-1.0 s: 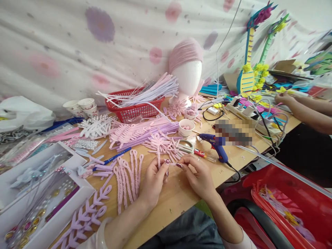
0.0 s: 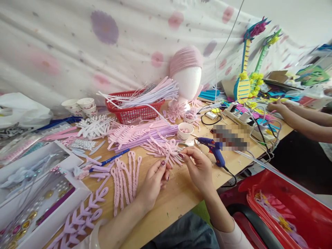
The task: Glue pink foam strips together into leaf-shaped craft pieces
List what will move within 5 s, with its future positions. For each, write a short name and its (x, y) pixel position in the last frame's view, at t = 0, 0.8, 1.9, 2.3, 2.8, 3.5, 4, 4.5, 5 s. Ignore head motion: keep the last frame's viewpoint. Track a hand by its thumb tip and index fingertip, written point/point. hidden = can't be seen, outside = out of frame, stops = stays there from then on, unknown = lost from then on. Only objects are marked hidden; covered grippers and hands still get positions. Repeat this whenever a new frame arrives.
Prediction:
right hand: (184, 154)/(181, 155) (184, 152)/(180, 153) (178, 156)/(176, 157) (179, 157)/(178, 158) (179, 157)/(177, 158) (179, 155)/(177, 155) (182, 153)/(181, 156) (183, 154)/(183, 158) (179, 158)/(178, 159)

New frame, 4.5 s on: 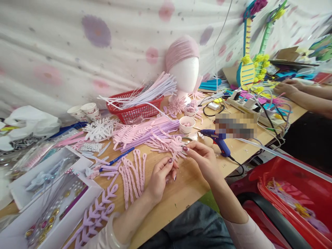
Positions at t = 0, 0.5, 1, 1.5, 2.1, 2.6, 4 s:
pink foam stem with looped tip: (174, 153) (174, 153) (174, 153) (174, 153) (167, 150) (171, 151) (173, 152)
left hand: (175, 159)/(175, 168) (175, 159)/(175, 167) (175, 159)/(176, 167) (174, 159)/(175, 167) (171, 154)/(172, 162) (172, 156)/(174, 164) (174, 158)/(175, 166)
right hand: (185, 148)/(185, 151) (181, 152)/(181, 152) (182, 152)/(181, 152) (184, 148)/(182, 150) (215, 152)/(223, 163) (181, 151)/(180, 150) (179, 148)/(178, 150)

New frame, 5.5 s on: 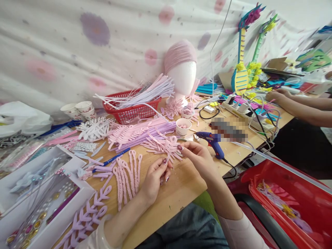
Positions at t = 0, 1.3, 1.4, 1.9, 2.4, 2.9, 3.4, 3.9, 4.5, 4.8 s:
pink foam stem with looped tip: (169, 153) (158, 149) (158, 149) (160, 148) (163, 150) (165, 151) (165, 152) (165, 151) (165, 151) (161, 149)
blue hot glue gun: (212, 140) (212, 140) (212, 140) (211, 140) (211, 161) (194, 161) (193, 161) (193, 162) (199, 159) (221, 140)
left hand: (169, 159)/(170, 168) (163, 154)/(164, 160) (162, 154)/(163, 160) (164, 155)/(163, 160) (166, 157)/(165, 164) (166, 157)/(167, 164) (167, 157)/(167, 163) (167, 157)/(167, 164) (168, 158)/(166, 164) (165, 157)/(162, 164)
right hand: (179, 147)/(178, 150) (206, 159)/(214, 169) (213, 157)/(227, 168) (206, 143)/(206, 143) (197, 162)/(197, 164) (185, 164)/(184, 164) (184, 164)/(185, 166) (184, 165)/(185, 167) (191, 162)/(190, 163) (213, 139)/(212, 148)

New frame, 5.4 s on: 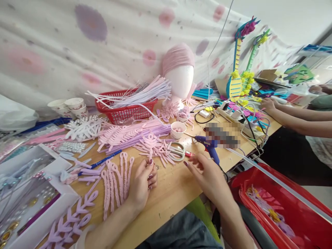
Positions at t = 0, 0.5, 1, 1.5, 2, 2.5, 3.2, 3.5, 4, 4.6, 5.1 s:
pink foam stem with looped tip: (150, 153) (151, 153) (152, 154) (153, 157) (152, 157) (149, 157) (149, 157) (149, 158) stops
short pink foam strip: hidden hidden (165, 166) (163, 165) (160, 167) (158, 169) (159, 168) (160, 168) (162, 167) (164, 167) (165, 169)
left hand: (157, 160)/(152, 169) (158, 161)/(151, 168) (160, 161)/(156, 169) (162, 163)/(159, 170) (161, 162)/(157, 170) (160, 163)/(155, 168) (158, 163)/(155, 167) (157, 163)/(156, 166) (156, 163)/(156, 167) (158, 163)/(156, 167) (162, 165)/(160, 168)
right hand: (189, 163)/(189, 164) (173, 155)/(170, 155) (169, 163)/(167, 167) (166, 165)/(165, 167) (161, 166)/(162, 171) (159, 171)/(157, 174) (162, 172)/(160, 172) (162, 169)/(164, 173) (166, 166)/(166, 169) (169, 163)/(168, 169) (168, 165)/(167, 172)

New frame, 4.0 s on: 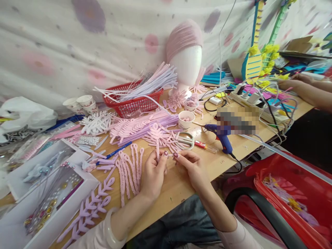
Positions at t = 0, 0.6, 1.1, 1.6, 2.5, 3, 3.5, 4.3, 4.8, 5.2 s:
short pink foam strip: (171, 156) (173, 156) (174, 158) (175, 157) (175, 158) (175, 158) (178, 158) (176, 158) stops
left hand: (165, 153)/(165, 156) (166, 152)/(165, 156) (170, 154)/(169, 157) (174, 155)/(171, 159) (174, 154)/(170, 159) (173, 154)/(171, 159) (174, 153)/(171, 160) (172, 152)/(168, 159) stops
right hand: (175, 155)/(175, 158) (178, 151)/(177, 158) (177, 154)/(176, 160) (178, 153)/(179, 162) (177, 153)/(178, 162) (176, 155)/(176, 163) (181, 151)/(180, 159) stops

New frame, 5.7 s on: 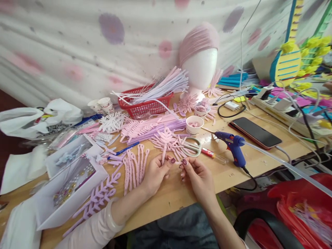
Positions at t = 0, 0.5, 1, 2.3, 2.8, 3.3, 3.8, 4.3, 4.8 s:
pink foam stem with looped tip: (164, 151) (172, 151) stops
short pink foam strip: (178, 163) (187, 146) (180, 149) (179, 149) (179, 150) (178, 151) (179, 152) (179, 152) (176, 154)
right hand: (184, 161)/(182, 164) (190, 149)/(187, 151) (185, 148)/(182, 151) (185, 149)/(183, 148) (182, 150)/(178, 148) (183, 150)/(181, 151) (184, 149)/(182, 151) (183, 151)/(182, 153) (181, 152)/(179, 154)

